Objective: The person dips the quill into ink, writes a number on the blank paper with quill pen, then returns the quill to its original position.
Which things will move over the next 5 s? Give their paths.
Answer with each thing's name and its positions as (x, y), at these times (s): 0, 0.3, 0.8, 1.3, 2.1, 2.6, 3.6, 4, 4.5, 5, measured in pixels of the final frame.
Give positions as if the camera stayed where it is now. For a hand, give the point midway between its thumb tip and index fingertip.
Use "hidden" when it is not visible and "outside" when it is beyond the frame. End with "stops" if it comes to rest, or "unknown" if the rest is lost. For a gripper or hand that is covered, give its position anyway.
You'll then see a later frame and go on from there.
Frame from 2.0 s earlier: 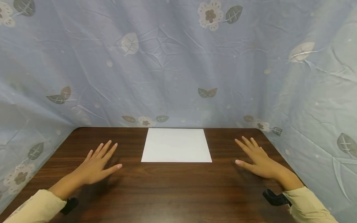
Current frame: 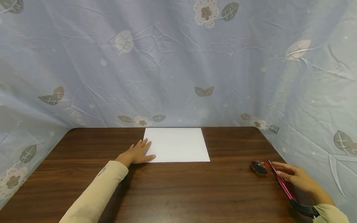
magenta feather quill pen: (286, 188) (285, 187) (285, 187) (282, 178) (277, 167) (287, 167) (310, 162) (303, 160) (291, 160) (288, 160)
right hand: (273, 166) (271, 168) (271, 170) (274, 158) (276, 153) (279, 152) (277, 152) (271, 156) (266, 165) (265, 166)

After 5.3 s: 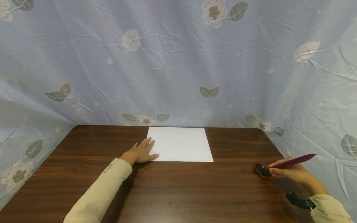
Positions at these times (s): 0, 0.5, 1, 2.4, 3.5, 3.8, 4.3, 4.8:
magenta feather quill pen: (291, 162) (291, 162) (292, 163) (291, 158) (240, 144) (234, 144) (222, 141) (216, 139)
right hand: (268, 168) (267, 168) (267, 169) (264, 159) (220, 142) (213, 142) (205, 140) (201, 139)

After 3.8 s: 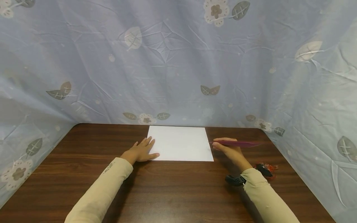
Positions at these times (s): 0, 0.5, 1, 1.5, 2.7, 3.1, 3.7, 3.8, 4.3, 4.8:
magenta feather quill pen: (235, 144) (223, 140) (217, 138) (215, 140) (214, 139) (213, 140) (209, 141) (208, 142) (208, 143) (210, 145)
right hand: (213, 141) (205, 139) (202, 139) (201, 140) (200, 139) (198, 140) (194, 144) (193, 144) (192, 148) (194, 152)

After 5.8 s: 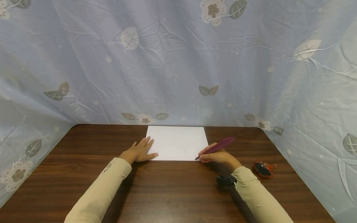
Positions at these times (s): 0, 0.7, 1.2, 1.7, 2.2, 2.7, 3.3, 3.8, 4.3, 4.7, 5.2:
magenta feather quill pen: (216, 148) (220, 146) (221, 144) (219, 144) (214, 143) (210, 143) (206, 145) (207, 144) (215, 142) (229, 141) (248, 144)
right hand: (199, 156) (204, 154) (205, 149) (202, 147) (199, 147) (194, 147) (190, 150) (190, 149) (198, 144) (210, 141) (227, 140)

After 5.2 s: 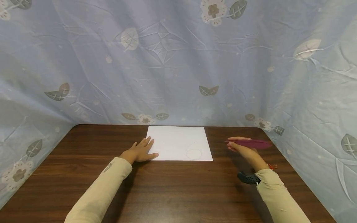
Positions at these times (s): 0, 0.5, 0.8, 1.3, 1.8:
magenta feather quill pen: (249, 144) (265, 150) (269, 154) (268, 165) (254, 156)
right hand: (227, 140) (243, 144) (250, 147) (262, 149) (265, 146)

